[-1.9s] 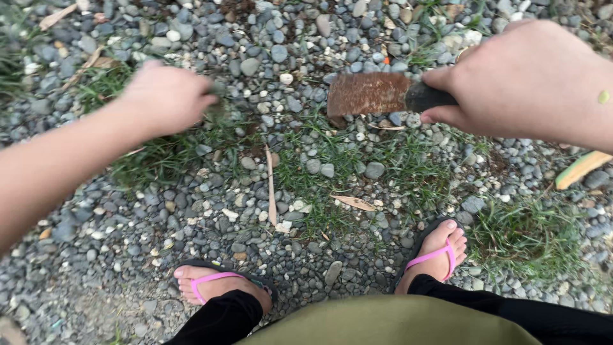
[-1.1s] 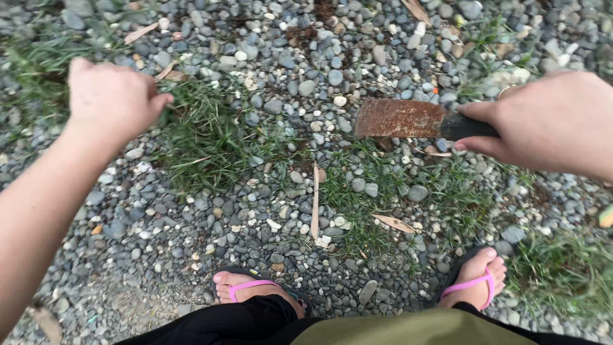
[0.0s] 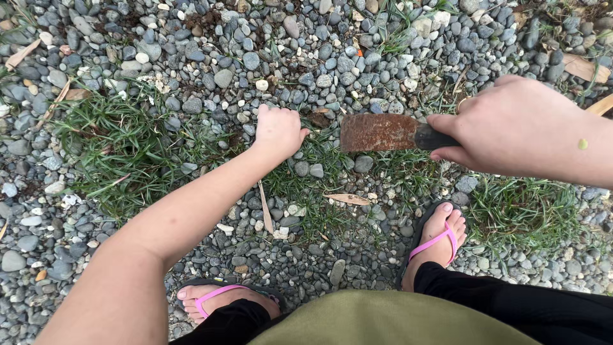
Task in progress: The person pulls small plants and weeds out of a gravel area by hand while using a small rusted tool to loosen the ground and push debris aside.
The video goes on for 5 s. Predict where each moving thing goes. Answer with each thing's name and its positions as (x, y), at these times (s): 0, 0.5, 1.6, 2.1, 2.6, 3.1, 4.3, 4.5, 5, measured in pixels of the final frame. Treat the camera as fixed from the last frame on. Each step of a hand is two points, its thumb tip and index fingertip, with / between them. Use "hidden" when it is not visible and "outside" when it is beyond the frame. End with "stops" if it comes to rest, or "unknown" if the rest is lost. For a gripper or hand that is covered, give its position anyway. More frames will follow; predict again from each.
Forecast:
left hand: (306, 133)/(289, 127) (292, 134)/(290, 135) (283, 146)/(264, 144) (277, 147)/(274, 138) (277, 145)/(276, 142) (275, 142)/(270, 143) (286, 135)/(279, 131) (279, 135)/(276, 134) (278, 127)/(270, 126)

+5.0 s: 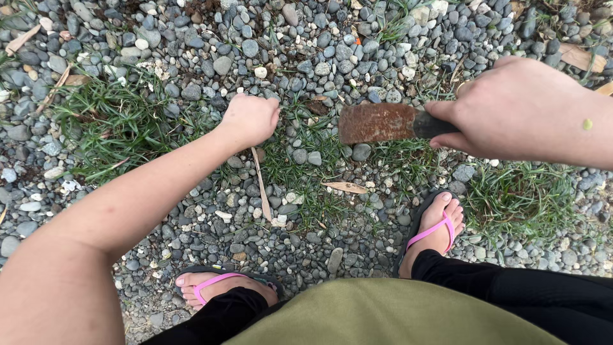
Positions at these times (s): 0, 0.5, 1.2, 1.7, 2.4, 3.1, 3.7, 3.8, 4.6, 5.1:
rusty blade with black handle: (395, 123) (403, 139) (496, 1) outside (533, 3) outside (487, 5) (488, 5) outside outside
left hand: (276, 116)/(269, 116) (331, 68)/(319, 67) (362, 1)/(360, 1) (386, 5)/(380, 3) (382, 25)/(376, 25) outside outside outside outside outside
right hand: (437, 149)/(452, 116) (440, 170)/(445, 137) (530, 21)/(546, 1) (534, 21)/(540, 2) (569, 20)/(580, 3) (535, 17)/outside (521, 29)/(528, 6) (520, 29)/(526, 5) (528, 18)/outside (525, 18)/(539, 1)

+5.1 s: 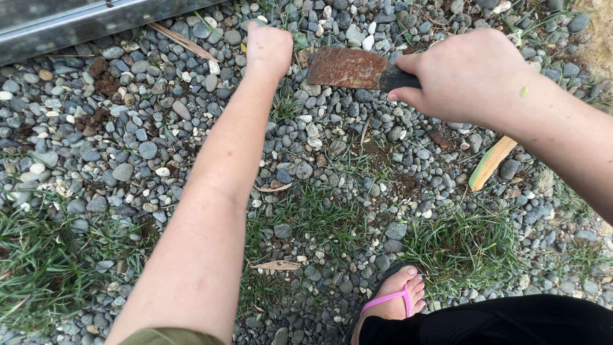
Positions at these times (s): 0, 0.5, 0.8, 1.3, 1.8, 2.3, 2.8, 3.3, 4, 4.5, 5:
rusty blade with black handle: (362, 69) (360, 69) (363, 76) (357, 89) (370, 88) (365, 73) (360, 73) (365, 87) (361, 104) (374, 99) (444, 49)
handful of grassy weeds: hidden (259, 26) (238, 33) hidden hidden hidden hidden hidden (290, 114) (234, 46) (47, 105)
left hand: (277, 50)/(278, 53) (252, 36)/(253, 31) (236, 36)/(233, 33) (290, 61)/(272, 73) (263, 48)/(261, 42) (284, 35)/(283, 31) (273, 36)/(270, 43) (284, 111)/(268, 107) (278, 113)/(275, 116) (224, 48)/(220, 41) (50, 119)/(42, 131)
right hand: (395, 98)/(409, 74) (393, 101)/(406, 72) (398, 105)/(406, 70) (393, 118)/(401, 86) (406, 115)/(414, 82) (402, 99)/(411, 68) (395, 106)/(408, 80) (402, 116)/(409, 81) (394, 129)/(404, 99) (413, 120)/(424, 87) (491, 79)/(507, 55)

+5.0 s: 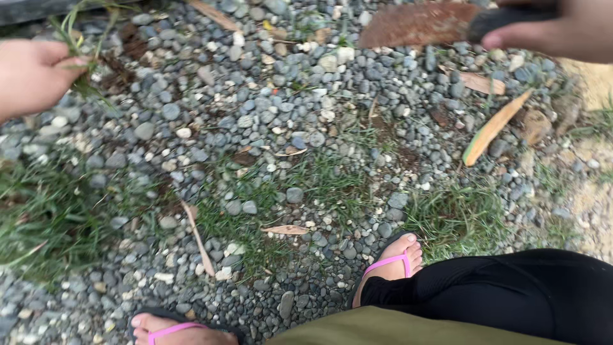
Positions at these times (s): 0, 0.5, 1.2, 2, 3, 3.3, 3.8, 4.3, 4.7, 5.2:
rusty blade with black handle: (450, 25) (390, 73) (411, 79) (327, 43) (302, 180) (305, 177) (312, 161) (399, 184) (341, 169) (379, 213)
handful of grassy weeds: (84, 53) (28, 188) (3, 193) hidden hidden hidden hidden hidden hidden hidden
short curled dry leaf: (290, 152) (290, 152) (290, 152) (290, 152) (290, 152) (275, 152) (283, 154) (285, 167) stops
left hand: (87, 65)/(75, 79) (29, 197)/(39, 205) (23, 187)/(6, 163) (111, 210)/(88, 155) outside outside (5, 269)/outside (20, 250)/outside (35, 237)/outside (52, 210)/(17, 183)
right hand: (489, 49)/(502, 31) (439, 87)/(437, 54) (465, 96)/(465, 57) (416, 57)/(404, 34) (319, 209)/(343, 209) (320, 204)/(350, 210) (324, 196)/(341, 186) (418, 231)/(437, 208) (349, 192)/(359, 191) (405, 247)/(414, 220)

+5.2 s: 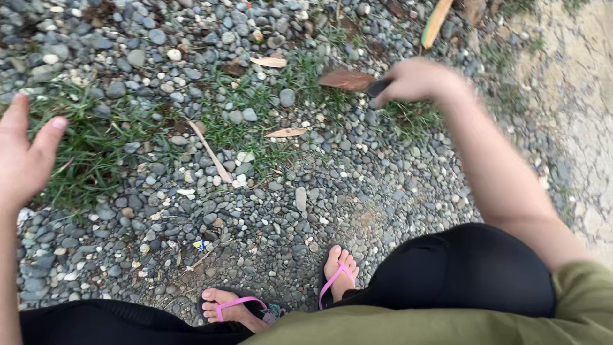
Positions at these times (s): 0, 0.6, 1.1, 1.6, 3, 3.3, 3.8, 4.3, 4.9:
rusty blade with black handle: (356, 82) (348, 116) (395, 110) (353, 132) (345, 180) (317, 183) (360, 175) (345, 185) (308, 169)
left hand: (64, 112)/(22, 96) (55, 137)/(40, 146) (29, 155)/(22, 158) (30, 129)/(24, 133) (228, 199)/(228, 159) (226, 193)/(223, 156) (245, 175)/(234, 167) (246, 157)/(246, 158) (71, 182)/(34, 197)
right hand: (383, 101)/(386, 84) (375, 141)/(380, 129) (415, 147)/(423, 128) (376, 159)/(382, 152) (376, 203)/(378, 181) (343, 209)/(348, 190) (393, 199)/(394, 178) (382, 209)/(391, 197) (336, 190)/(351, 179)

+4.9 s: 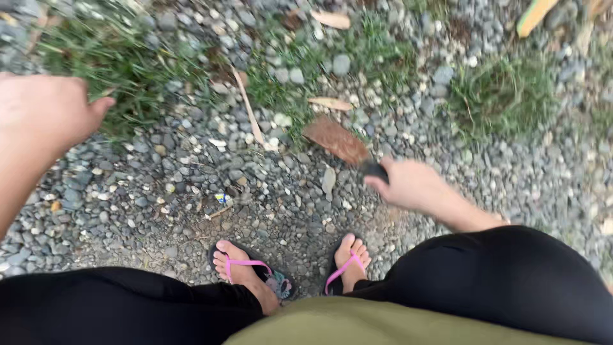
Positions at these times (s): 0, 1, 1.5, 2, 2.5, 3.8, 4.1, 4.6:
rusty blade with black handle: (345, 147) (258, 52) (246, 43) (238, 38) (239, 47) outside (16, 44) outside
left hand: (112, 106)/(78, 114) outside (2, 148)/outside outside outside outside outside outside
right hand: (369, 177)/(388, 168) (282, 77)/(300, 59) (262, 61)/(298, 52) (253, 58)/(290, 55) (243, 68)/(274, 66) outside (52, 67)/(65, 45) outside/(17, 28)

